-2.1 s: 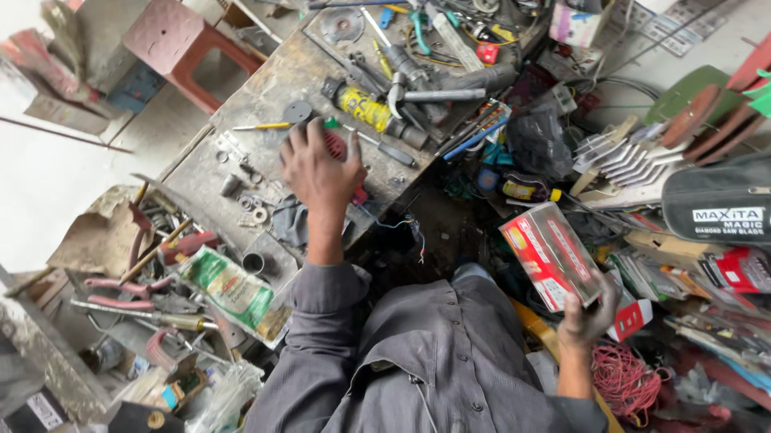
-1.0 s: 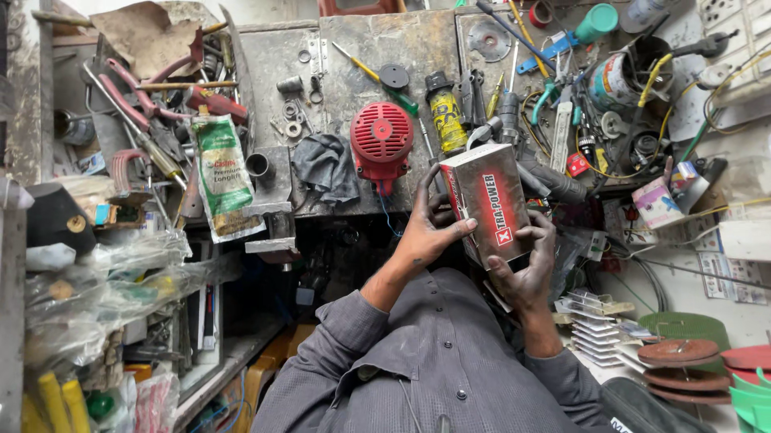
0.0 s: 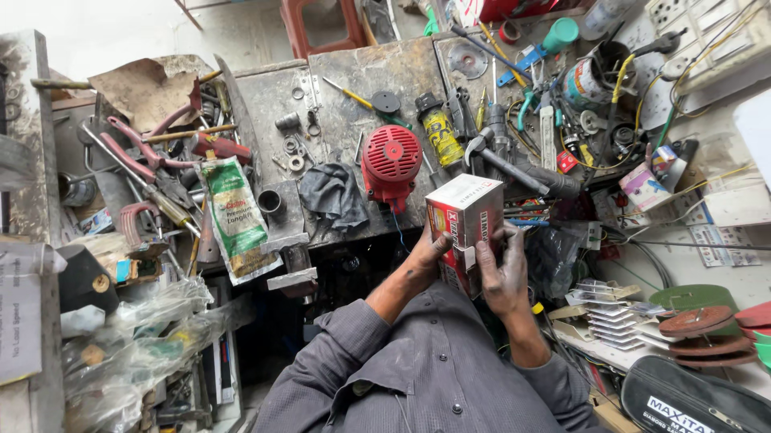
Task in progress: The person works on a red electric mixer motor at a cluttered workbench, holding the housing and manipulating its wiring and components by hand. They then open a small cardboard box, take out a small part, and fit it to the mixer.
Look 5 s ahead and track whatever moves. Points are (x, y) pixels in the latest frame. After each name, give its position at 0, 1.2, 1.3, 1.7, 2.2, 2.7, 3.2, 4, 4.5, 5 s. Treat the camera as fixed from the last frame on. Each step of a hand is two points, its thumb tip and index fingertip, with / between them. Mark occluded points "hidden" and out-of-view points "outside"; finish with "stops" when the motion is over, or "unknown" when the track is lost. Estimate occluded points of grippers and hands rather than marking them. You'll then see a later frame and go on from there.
red and white cardboard box: (466, 231) (466, 250) (464, 255) (463, 251) (484, 258) (489, 267) (495, 270) stops
small clear parts packet with red label: hidden hidden hidden hidden (516, 247) (470, 180) (425, 183) stops
left hand: (443, 237)/(451, 193) (432, 233)/(464, 229) (430, 231)/(465, 228) (413, 226)/(453, 222) (439, 232)/(472, 231) (462, 234)/(484, 248) (464, 242)/(487, 252) (477, 266)/(497, 257) (475, 276)/(495, 256) (473, 277)/(495, 259)
right hand: (478, 243)/(493, 230) (479, 271)/(488, 239) (466, 281)/(483, 237) (431, 287)/(447, 243) (528, 248)/(534, 246) (487, 184)/(502, 167) (523, 287)/(595, 258) (489, 296)/(522, 273) (469, 295)/(509, 267) (479, 296)/(513, 272)

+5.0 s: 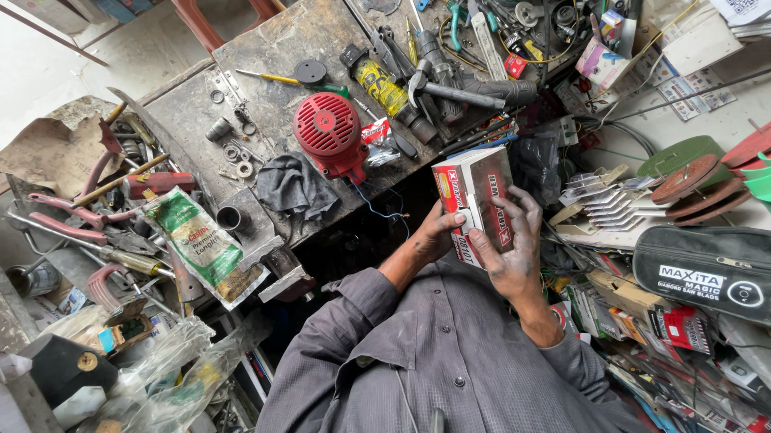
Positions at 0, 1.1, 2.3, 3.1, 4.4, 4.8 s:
red and white cardboard box: (477, 204) (473, 204) (472, 205) (493, 206) (681, 403) (689, 385)
left hand: (460, 216)/(477, 191) (467, 220)/(473, 186) (461, 226)/(471, 192) (471, 212)/(488, 194) (488, 230)/(493, 213) (486, 231)/(491, 216)
right hand: (470, 233)/(494, 198) (474, 221)/(497, 205) (476, 229)/(492, 210) (510, 254)/(527, 218) (700, 431)/(690, 419) (729, 415)/(721, 399)

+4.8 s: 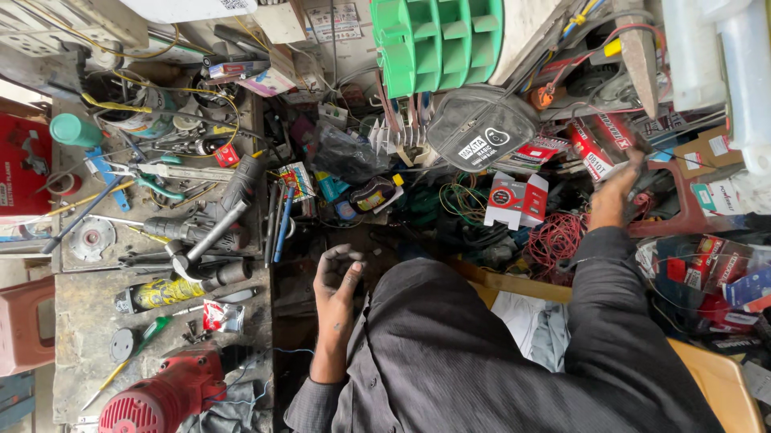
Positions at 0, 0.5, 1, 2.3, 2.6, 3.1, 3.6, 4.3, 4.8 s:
small clear parts packet with red label: (223, 316) (223, 316) (223, 316) (223, 316) (222, 303) (244, 363) (278, 377) (298, 371) (265, 328)
left hand: (359, 265)/(350, 249) (350, 271)/(341, 257) (351, 268)/(339, 252) outside outside (284, 367)/(243, 386) (297, 363)/(287, 359) (303, 349)/(265, 323) (284, 285)/(255, 279)
right hand: (645, 138)/(632, 129) (660, 147)/(646, 130) (613, 96)/(595, 102) (274, 282)/(255, 286) (256, 277)/(242, 279) (279, 276)/(277, 279) (292, 300)/(291, 319) (301, 331)/(295, 320) (268, 283)/(276, 287)

